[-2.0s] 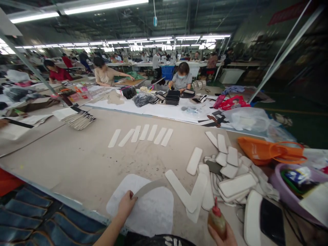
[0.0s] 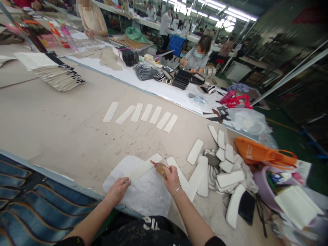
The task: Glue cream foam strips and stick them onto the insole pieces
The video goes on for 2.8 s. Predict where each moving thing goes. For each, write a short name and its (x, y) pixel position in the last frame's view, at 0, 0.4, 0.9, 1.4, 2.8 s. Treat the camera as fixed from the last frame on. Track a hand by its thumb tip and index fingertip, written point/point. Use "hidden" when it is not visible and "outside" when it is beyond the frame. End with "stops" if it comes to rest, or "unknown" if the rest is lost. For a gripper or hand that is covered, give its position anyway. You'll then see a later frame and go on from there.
glue squeeze bottle with red nozzle: (161, 169) (166, 165) (145, 183) (159, 178) (169, 164)
right hand: (167, 175)/(162, 167) (169, 171)/(169, 163) (152, 188)/(146, 179) (164, 183)/(160, 174) (172, 168)/(171, 161)

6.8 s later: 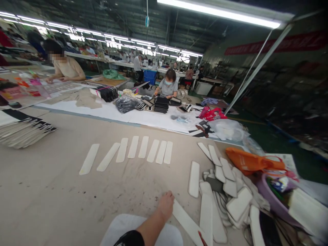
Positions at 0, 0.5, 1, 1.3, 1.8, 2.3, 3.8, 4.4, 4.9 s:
cream foam strip: (187, 221) (192, 233) (195, 236) outside outside (146, 243) (146, 242) (145, 241) (146, 239)
left hand: (171, 202)/(173, 202) (173, 206)/(174, 205) (167, 223)/(166, 221) outside outside outside outside outside outside

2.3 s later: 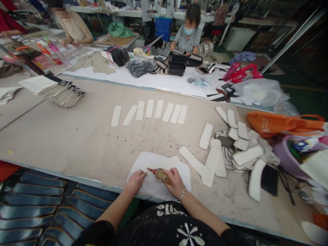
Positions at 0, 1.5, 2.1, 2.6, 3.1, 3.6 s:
glue squeeze bottle with red nozzle: (162, 176) (162, 177) (177, 175) (176, 174) (186, 169) (190, 170)
right hand: (166, 180)/(163, 171) (166, 180)/(163, 172) (181, 179)/(178, 171) (180, 179)/(179, 170) (188, 175)/(187, 166) (193, 175)/(191, 167)

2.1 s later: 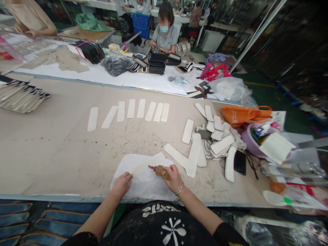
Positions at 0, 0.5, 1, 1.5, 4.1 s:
glue squeeze bottle with red nozzle: (162, 172) (161, 172) (170, 165) (174, 166) (185, 183)
left hand: (131, 178)/(132, 179) (132, 177)/(132, 179) (132, 177)/(132, 179) (132, 177)/(132, 179) (138, 146)/(140, 145)
right hand: (166, 176)/(162, 169) (165, 176)/(163, 167) (173, 171)/(171, 163) (177, 170)/(175, 162) (183, 188)/(194, 184)

